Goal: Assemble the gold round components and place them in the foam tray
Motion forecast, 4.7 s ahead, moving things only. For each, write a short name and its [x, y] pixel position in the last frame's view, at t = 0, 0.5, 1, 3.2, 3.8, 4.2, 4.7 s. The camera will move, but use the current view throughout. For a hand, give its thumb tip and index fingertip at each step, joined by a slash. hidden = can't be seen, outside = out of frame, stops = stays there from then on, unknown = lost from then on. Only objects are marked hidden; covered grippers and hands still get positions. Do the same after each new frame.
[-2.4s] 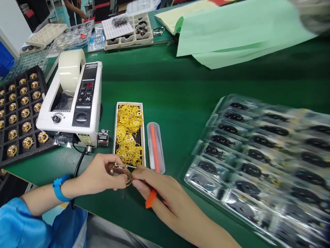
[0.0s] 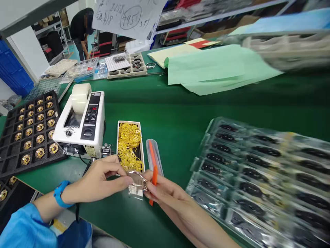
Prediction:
orange plastic stick: [154, 183] [152, 184] [151, 183] [182, 172] [180, 183] [162, 211] [163, 204]
gold round watch case: [136, 180] [133, 177] [130, 176] [175, 118] stops
gold round watch case: [18, 136] [18, 136] [18, 136] hidden [120, 162] [119, 165] [122, 168]
right hand: [144, 178]/[141, 189] [142, 181]/[141, 193] [141, 180]/[143, 194] [172, 166]/[164, 170] [166, 175]/[149, 175] [149, 197]/[131, 191] [151, 195]/[138, 181]

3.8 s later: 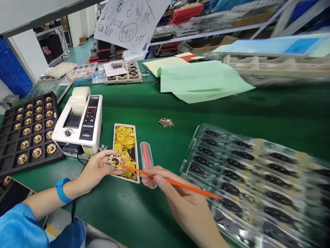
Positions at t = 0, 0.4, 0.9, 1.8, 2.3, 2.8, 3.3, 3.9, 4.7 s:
orange plastic stick: [170, 181] [154, 208] [155, 201] [159, 197] [142, 187] [141, 185] [166, 175] [234, 179] [154, 174]
gold round watch case: [116, 162] [116, 164] [119, 167] [114, 176] [119, 172] [119, 170] [113, 163] [116, 167] [124, 170]
yellow plastic spacer ring: hidden hidden hidden hidden [119, 173] [120, 173] [113, 165] [115, 170] hidden
round metal case back: hidden hidden hidden hidden hidden hidden hidden [200, 168] [125, 173]
left hand: [123, 167]/[121, 154] [117, 167]/[119, 158] [122, 171]/[122, 161] [130, 182]/[122, 176] [124, 184]/[126, 168] [119, 182]/[126, 166] [116, 175]/[115, 159] [119, 179]/[120, 164] [125, 181]/[131, 164]
right hand: [158, 174]/[143, 174] [143, 196]/[126, 190] [144, 193]/[133, 179] [150, 190]/[137, 176] [128, 175]/[126, 178] [127, 178]/[128, 186] [151, 170]/[154, 180] [201, 169]/[196, 174] [130, 170]/[131, 177]

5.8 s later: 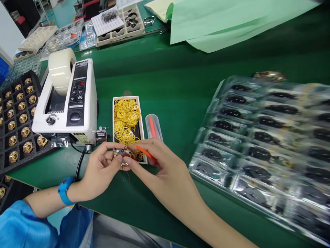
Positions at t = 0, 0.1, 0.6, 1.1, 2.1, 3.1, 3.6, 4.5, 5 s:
orange plastic stick: [145, 153] [146, 154] [155, 193] [158, 178] [154, 179] [151, 189] [149, 187] [155, 175] [172, 174]
gold round watch case: [122, 158] [123, 158] [123, 164] [120, 162] [122, 166] [118, 169] [118, 171] [120, 162] [129, 161]
round metal case back: [121, 158] [122, 159] hidden hidden hidden hidden [115, 171] [119, 161] [128, 161]
left hand: [129, 156]/[124, 149] [131, 158]/[125, 152] [118, 162]/[121, 165] [132, 162]/[123, 155] [123, 168]/[127, 159] [131, 174]/[117, 168] [123, 176]/[117, 172] [128, 160]/[120, 171] [121, 175]/[123, 154]
right hand: [130, 155]/[129, 154] [128, 155]/[130, 160] [131, 174]/[124, 175] [133, 160]/[127, 159] [129, 166]/[125, 165] [130, 169]/[124, 175] [127, 171]/[136, 189] [131, 158]/[145, 183] [134, 167]/[137, 172]

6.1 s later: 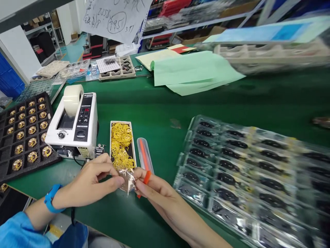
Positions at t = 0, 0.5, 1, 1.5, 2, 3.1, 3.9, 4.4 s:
orange plastic stick: [145, 182] [144, 181] [145, 179] [139, 181] [160, 132] [188, 175] [153, 199] [159, 197]
gold round watch case: [127, 180] [125, 180] [124, 176] [119, 189] [146, 135] [158, 118] stops
gold round watch case: [10, 130] [10, 130] [10, 130] [10, 130] [10, 130] [90, 165] [111, 166] [112, 168]
round metal case back: [127, 180] [126, 181] [124, 177] [121, 188] [146, 135] hidden hidden hidden
piece of clear tape: [127, 181] [126, 184] [126, 180] [121, 188] [146, 135] hidden hidden hidden
left hand: [123, 179]/[117, 189] [123, 180]/[118, 190] [118, 174]/[112, 179] [139, 199]/[140, 183] [41, 160]/[44, 159] [81, 158]/[86, 146] [109, 165]/[114, 155] [115, 170]/[118, 157]
right hand: [135, 177]/[132, 189] [134, 178]/[131, 191] [134, 177]/[131, 188] [129, 183]/[126, 192] [148, 134]/[150, 139] [193, 157]/[161, 171] [140, 193]/[127, 192] [144, 190]/[130, 183]

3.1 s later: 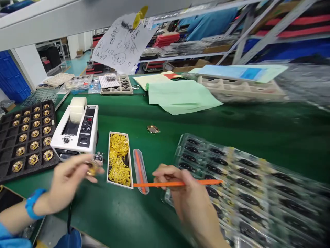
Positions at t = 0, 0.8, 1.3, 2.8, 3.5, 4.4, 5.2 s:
orange plastic stick: [177, 183] [147, 205] [152, 202] [170, 194] [132, 197] [146, 193] [203, 165]
gold round watch case: [92, 167] [110, 171] [110, 174] [111, 183] [114, 181] [111, 176] [110, 180]
left hand: [85, 160]/[89, 151] [108, 171]/[113, 161] [114, 176]/[116, 164] [122, 188]/[119, 180] [119, 194]/[122, 176] [111, 187]/[117, 169] [117, 183]/[118, 178]
right hand: [181, 167]/[155, 179] [136, 199]/[123, 197] [139, 196]/[127, 188] [153, 184]/[142, 182] [125, 188]/[121, 188] [129, 182]/[131, 191] [192, 162]/[199, 168]

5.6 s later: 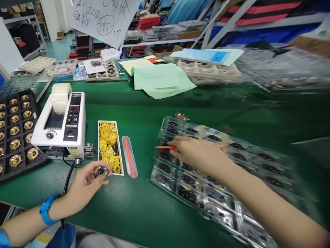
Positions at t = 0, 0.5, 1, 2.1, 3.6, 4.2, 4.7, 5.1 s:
orange plastic stick: [188, 148] [132, 167] [126, 167] [118, 167] [126, 181] stops
gold round watch case: [101, 172] [104, 168] [108, 171] [104, 172] [104, 174] [104, 175] [105, 174] [107, 174]
round metal case back: hidden [113, 170] [109, 173] [105, 174] hidden hidden hidden [106, 176]
left hand: [106, 175]/[108, 165] [106, 173]/[110, 157] [109, 179]/[115, 161] [110, 168]/[106, 164] [112, 173]/[108, 169] [108, 176]/[111, 168] [111, 176]/[112, 169] [112, 169]/[105, 171]
right hand: [164, 146]/[175, 152] [115, 164]/[117, 174] [112, 168]/[113, 176] [109, 167]/[110, 167] [112, 172]/[108, 170] [111, 174]/[106, 174] [110, 173]/[108, 173] [116, 172]/[115, 168]

